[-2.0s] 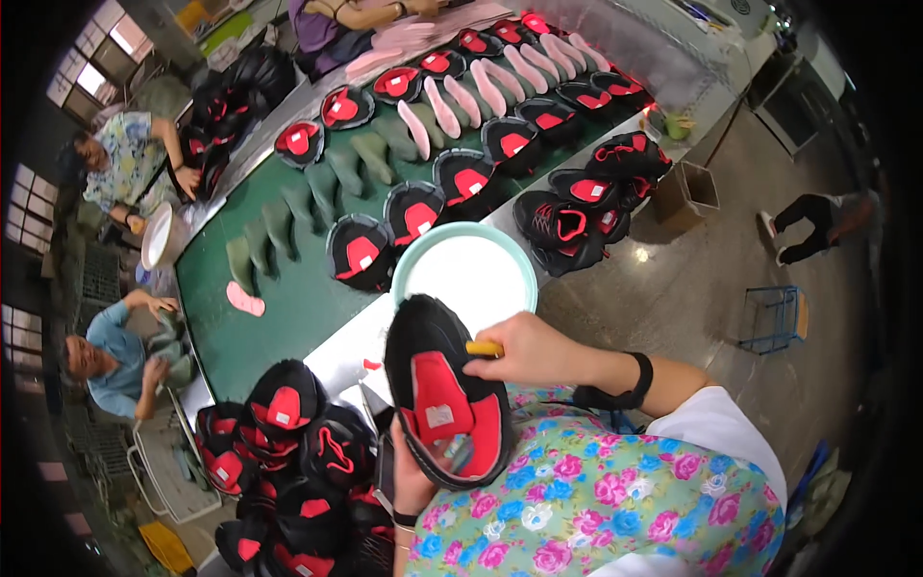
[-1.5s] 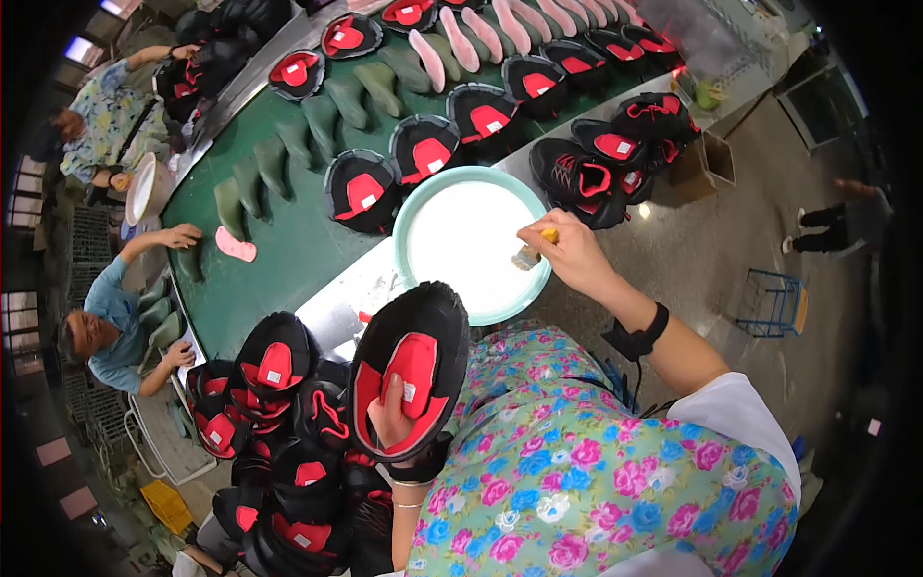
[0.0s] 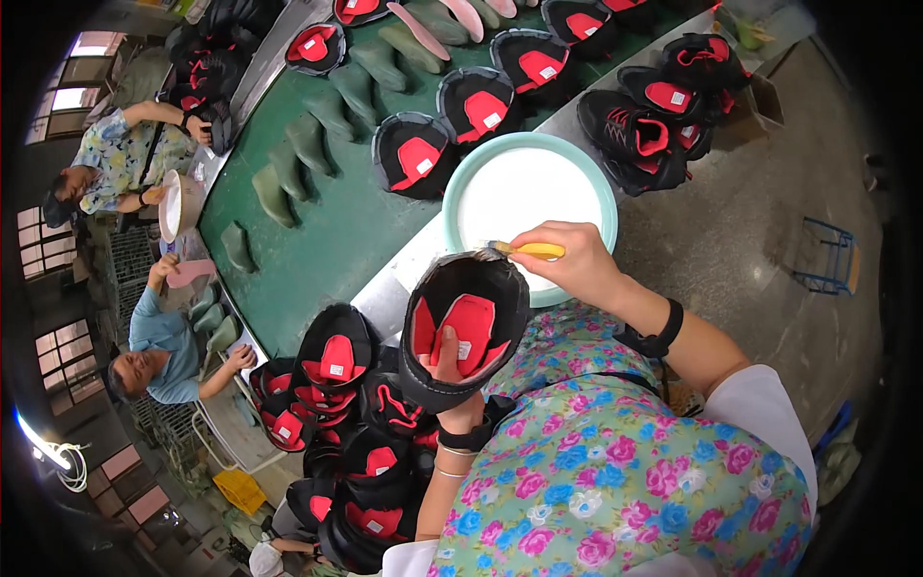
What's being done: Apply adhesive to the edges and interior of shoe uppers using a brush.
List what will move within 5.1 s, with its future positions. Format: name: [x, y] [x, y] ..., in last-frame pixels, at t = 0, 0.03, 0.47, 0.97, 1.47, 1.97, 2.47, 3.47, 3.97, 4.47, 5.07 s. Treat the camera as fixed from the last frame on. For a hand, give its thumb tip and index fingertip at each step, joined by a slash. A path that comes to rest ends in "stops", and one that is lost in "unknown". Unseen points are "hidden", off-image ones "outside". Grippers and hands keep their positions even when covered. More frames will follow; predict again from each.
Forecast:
yellow-handled glue brush: [525, 251] [524, 252] [510, 237] [503, 293] [496, 359] [402, 329] [414, 289] [464, 250] [411, 258] [398, 266] [335, 307]
black shoe upper with red lining: [463, 329] [463, 329] [472, 338] [442, 333] [423, 331] [394, 354] [472, 326] [289, 271] [297, 270] [302, 268] [302, 258]
left hand: [450, 335]/[448, 320] [447, 334]/[447, 320] [444, 351]/[437, 326] [425, 340]/[392, 314] [399, 351]/[361, 325] [384, 367]/[392, 371] [439, 337]/[453, 340] [287, 298]/[288, 292] [301, 291]/[301, 285] [323, 276]/[327, 278] [297, 375]/[281, 366]
right hand: [519, 259]/[520, 244] [518, 259]/[521, 246] [496, 246]/[521, 235] [483, 303]/[510, 293] [481, 364]/[504, 343] [414, 331]/[396, 309] [408, 303]/[421, 278] [461, 241]/[471, 239] [403, 247]/[418, 246] [390, 263]/[403, 259] [330, 306]/[329, 302]

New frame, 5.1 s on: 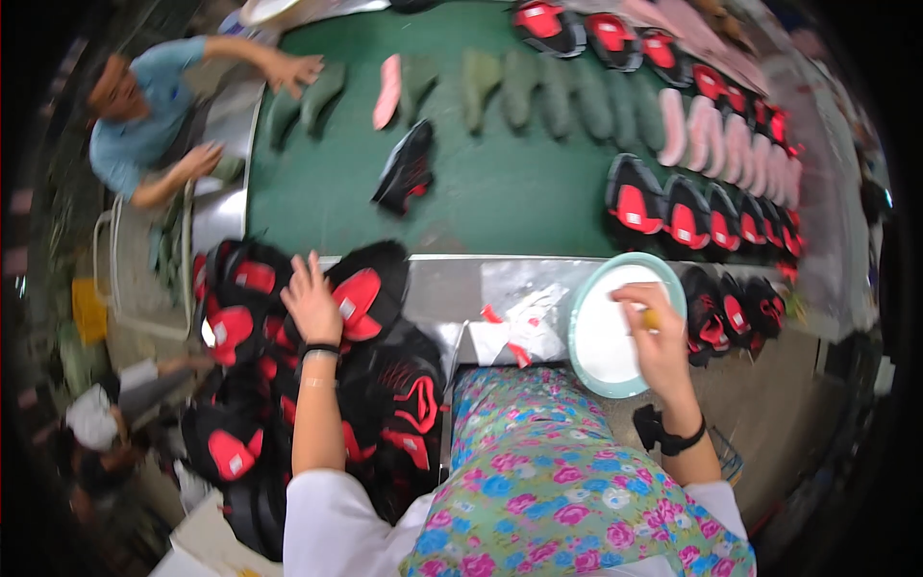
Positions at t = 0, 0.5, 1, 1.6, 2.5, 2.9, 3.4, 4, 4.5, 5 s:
yellow-handled glue brush: [646, 316] [557, 348] [624, 392] [643, 344] [676, 380] [675, 393] [682, 354] [681, 364] [689, 377] [673, 352]
black shoe upper with red lining: [363, 288] [490, 258] [471, 315] [505, 385] [558, 333] [562, 323] [523, 347] [587, 380] [571, 185] [584, 195]
left hand: [323, 283]/[311, 257] [408, 262]/[415, 273] [493, 381]/[491, 349] [520, 419]/[524, 408] [572, 365]/[571, 362] [569, 367]/[574, 360] [520, 340]/[527, 332] [573, 348]/[577, 355] [558, 210]/[562, 201] [298, 307]/[277, 282]
right hand: [632, 307]/[625, 299] [523, 355]/[508, 326] [609, 400]/[599, 382] [641, 345]/[645, 341] [673, 375]/[673, 379] [676, 395]/[673, 391] [685, 366]/[687, 349] [690, 353]/[684, 365] [704, 361]/[699, 369] [690, 320]/[678, 328]

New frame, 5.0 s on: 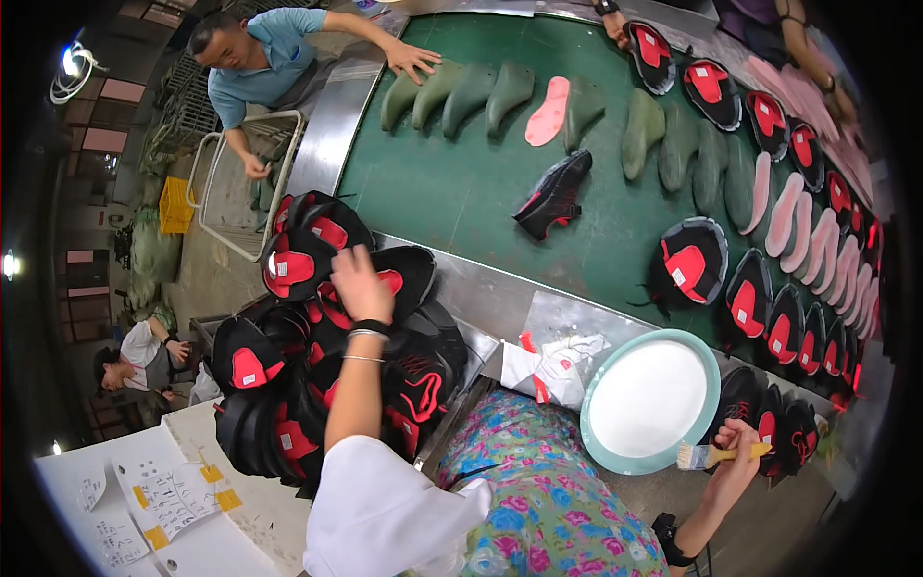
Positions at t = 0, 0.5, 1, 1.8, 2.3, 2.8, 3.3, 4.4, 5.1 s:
yellow-handled glue brush: [720, 454] [661, 412] [587, 473] [659, 426] [676, 448] [642, 485] [662, 483] [652, 437] [681, 486]
black shoe upper with red lining: [389, 281] [420, 236] [570, 357] [529, 434] [583, 439] [591, 396] [574, 409] [567, 459] [641, 234]
left hand: [391, 279]/[378, 250] [372, 260]/[370, 262] [531, 406]/[547, 362] [488, 447]/[501, 413] [555, 442]/[571, 404] [554, 400]/[560, 381] [532, 405]/[546, 376] [554, 417]/[555, 427] [618, 252]/[622, 233]
right hand: [748, 429]/[734, 432] [642, 400]/[647, 383] [580, 470]/[577, 451] [654, 427]/[661, 422] [663, 455]/[674, 443] [645, 479]/[641, 483] [656, 490]/[663, 480] [650, 438]/[654, 437] [701, 484]/[690, 486]

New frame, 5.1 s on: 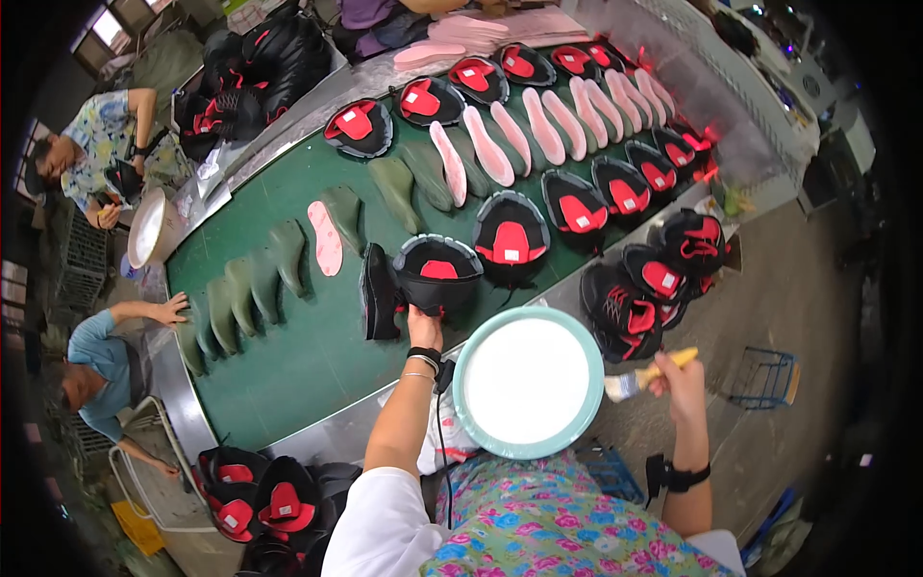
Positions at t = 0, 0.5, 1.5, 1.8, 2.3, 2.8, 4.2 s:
yellow-handled glue brush: [649, 374] [633, 353] [460, 457] [485, 484] [557, 432] [544, 400] [521, 512]
black shoe upper with red lining: [437, 274] [457, 272] stops
black shoe upper with red lining: [286, 498] [286, 498] [370, 364] [394, 363] [380, 453] [417, 503] [409, 434]
left hand: [435, 303]/[425, 287] [364, 420]/[359, 402] [312, 428]/[317, 417] [365, 473]/[351, 429] [379, 495]/[366, 482] [408, 532]/[399, 497] [392, 474]/[395, 467]
right hand: [659, 354]/[656, 365] [649, 325]/[642, 341] [439, 469]/[398, 444] [454, 491]/[434, 488] [529, 438]/[532, 424] [544, 403]/[546, 395] [522, 515]/[525, 505]

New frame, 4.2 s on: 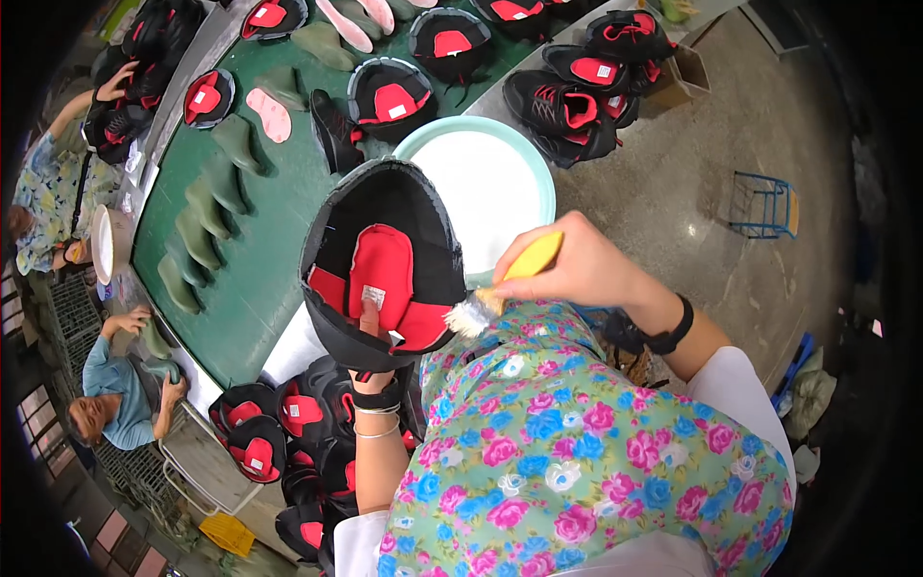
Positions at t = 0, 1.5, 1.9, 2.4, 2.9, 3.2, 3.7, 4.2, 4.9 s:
yellow-handled glue brush: [505, 283] [507, 208] [473, 255] [511, 229] [453, 225] [438, 232] [371, 264] [282, 319] [300, 394]
black shoe upper with red lining: [382, 267] [457, 340] [502, 342] [448, 339] [269, 257] [280, 232] stops
black shoe upper with red lining: [300, 407] [300, 407] [300, 407] [300, 407] [300, 407] [300, 407] [303, 411] [193, 389] [250, 323]
left hand: [366, 306]/[370, 299] [427, 340]/[431, 315] [482, 332]/[485, 290] [409, 338]/[416, 320] [289, 276]/[282, 266] [322, 269]/[318, 265] [297, 424]/[285, 425] [218, 420]/[191, 426] [324, 399]/[260, 352]
right hand: [505, 285]/[509, 275] [503, 210]/[500, 199] [482, 266]/[469, 252] [499, 223]/[515, 232] [451, 206]/[459, 211] [432, 214]/[440, 212] [346, 241]/[354, 242] [279, 342]/[269, 323] [308, 450]/[323, 401]

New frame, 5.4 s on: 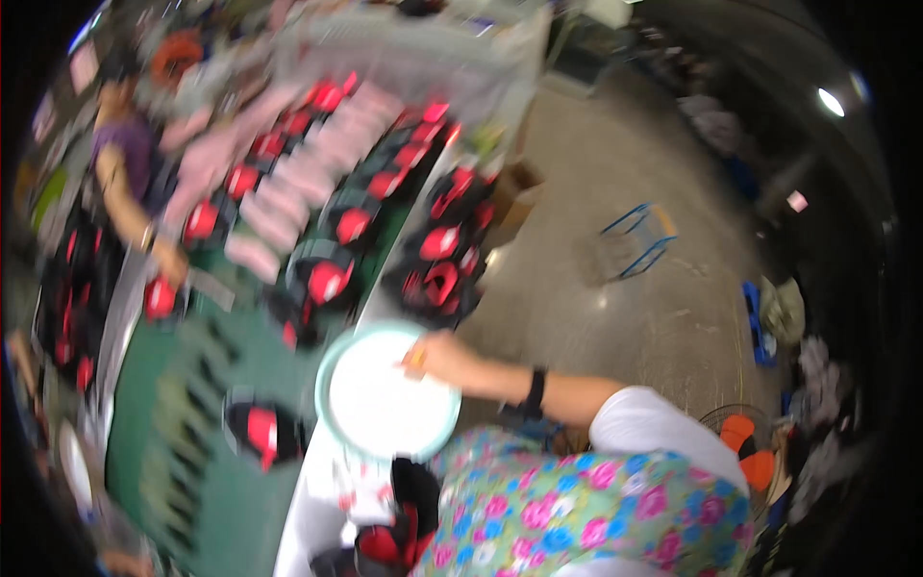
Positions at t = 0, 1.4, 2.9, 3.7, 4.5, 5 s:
yellow-handled glue brush: [414, 359] [421, 393] [404, 406] [431, 422] [376, 428] [341, 449]
black shoe upper with red lining: [414, 493] [365, 461] [418, 511] [442, 474] [241, 510] [240, 488]
left hand: [387, 522]/[362, 507] [360, 501]/[355, 497] [392, 538]/[397, 526] [429, 500]/[441, 483] [264, 531]/[258, 521] outside
right hand: [398, 371]/[414, 372] [413, 397]/[420, 390] [406, 410]/[402, 404] [433, 427]/[433, 419] [369, 419]/[377, 419] [336, 445]/[339, 442]

